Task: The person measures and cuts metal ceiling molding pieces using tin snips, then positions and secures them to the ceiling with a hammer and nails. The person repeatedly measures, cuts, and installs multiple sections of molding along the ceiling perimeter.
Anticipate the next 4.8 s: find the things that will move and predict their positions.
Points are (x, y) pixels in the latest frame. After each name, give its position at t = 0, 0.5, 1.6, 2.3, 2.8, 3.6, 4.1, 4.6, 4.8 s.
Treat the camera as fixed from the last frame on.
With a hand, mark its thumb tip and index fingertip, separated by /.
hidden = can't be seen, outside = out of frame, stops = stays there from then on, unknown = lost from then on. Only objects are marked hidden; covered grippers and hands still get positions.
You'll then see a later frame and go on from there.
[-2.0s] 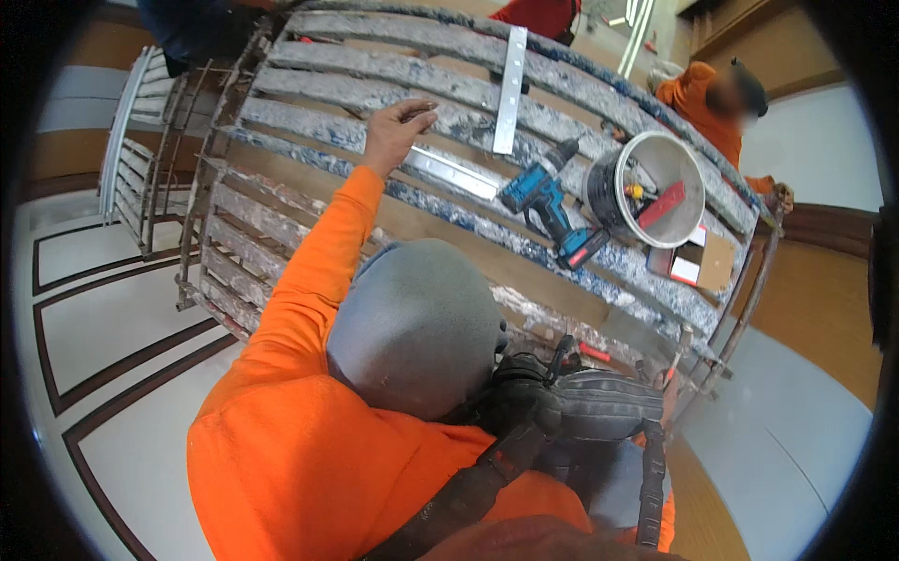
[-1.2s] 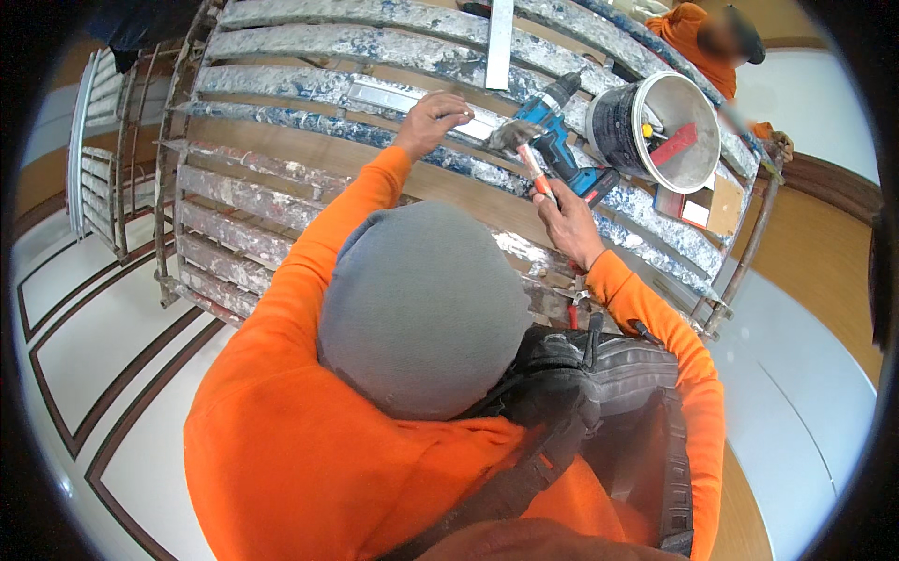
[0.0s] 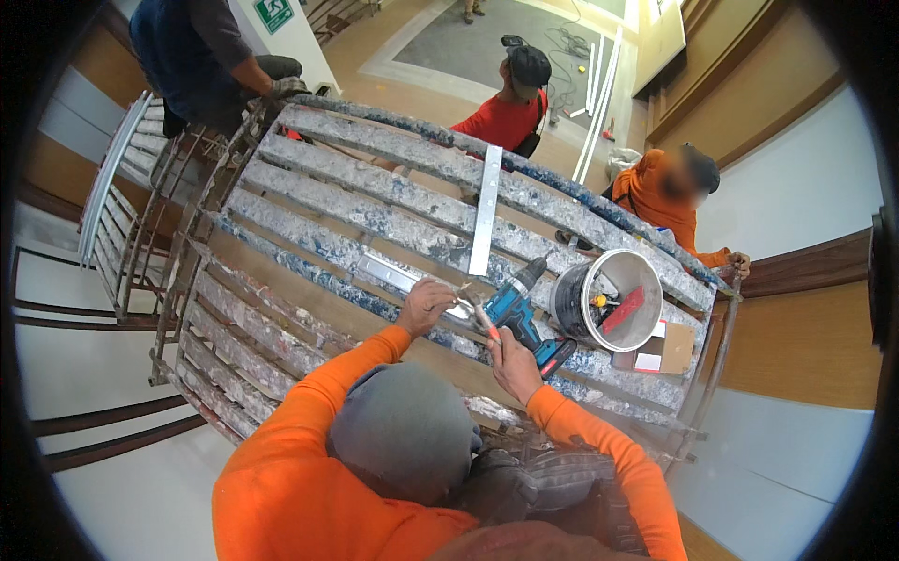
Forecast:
claw hammer with orange handle: (487, 327) (485, 326) (512, 313) (504, 318) (489, 314) (482, 321) (484, 322) (483, 311) (479, 313)
right hand: (491, 342)/(498, 336) (489, 345)/(497, 336) (512, 334)/(517, 331) (503, 338)/(509, 335) (493, 335)/(501, 331) (486, 341)/(493, 335) (487, 338)/(496, 336) (486, 333)/(497, 328) (484, 335)/(494, 328)

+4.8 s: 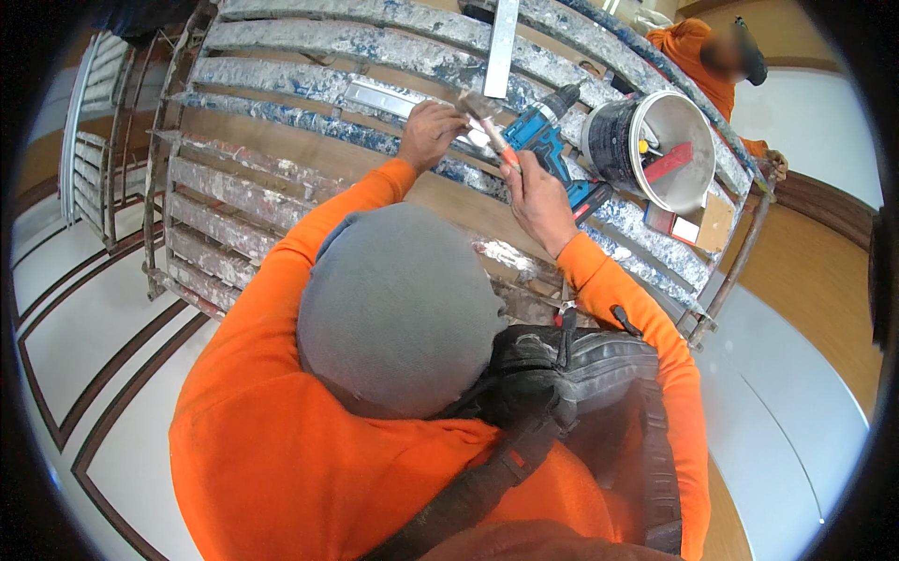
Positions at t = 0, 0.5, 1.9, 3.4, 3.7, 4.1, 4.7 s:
claw hammer with orange handle: (499, 142) (524, 151) (482, 91) (399, 93) (418, 88) (443, 89) (427, 100)
small dark nail: hidden hidden (333, 93) (358, 95) (370, 96) (381, 102) (383, 103)
left hand: (460, 130)/(463, 125) (459, 129)/(465, 126) (348, 89)/(345, 83) (367, 98)/(367, 91) (374, 96)/(373, 89) (385, 102)/(384, 95) (386, 102)/(385, 95)
right hand: (505, 169)/(517, 161) (511, 170)/(523, 165) (495, 115)/(504, 111) (407, 111)/(424, 104) (424, 106)/(441, 103) (446, 109)/(462, 109) (431, 120)/(447, 113)

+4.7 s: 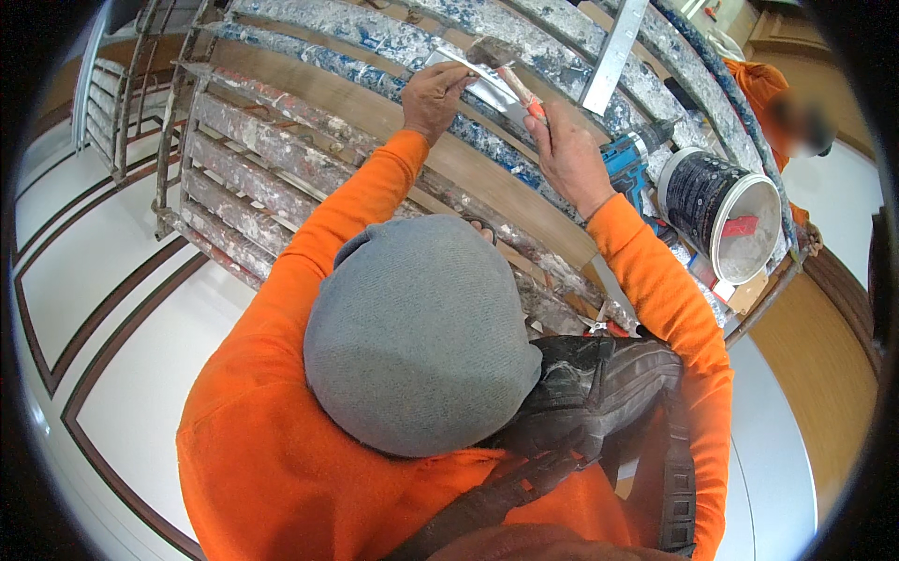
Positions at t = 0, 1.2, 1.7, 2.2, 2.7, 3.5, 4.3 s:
claw hammer with orange handle: (525, 95) (566, 89) (514, 100) (629, 119) (624, 168) (601, 160) (666, 202)
small dark nail: (465, 79) (464, 76) (462, 79) (509, 113) (538, 117) (540, 122) hidden
left hand: (468, 79)/(469, 71) (469, 79)/(469, 71) (468, 78)/(468, 69) (525, 115)/(527, 107) (548, 122)/(549, 118) (545, 124)/(547, 119) (542, 108)/(542, 102)
right hand: (527, 121)/(543, 116) (560, 117)/(575, 120) (524, 118)/(541, 116) (619, 142)/(623, 147) (616, 192)/(623, 193) (595, 190)/(608, 192) (658, 229)/(668, 214)

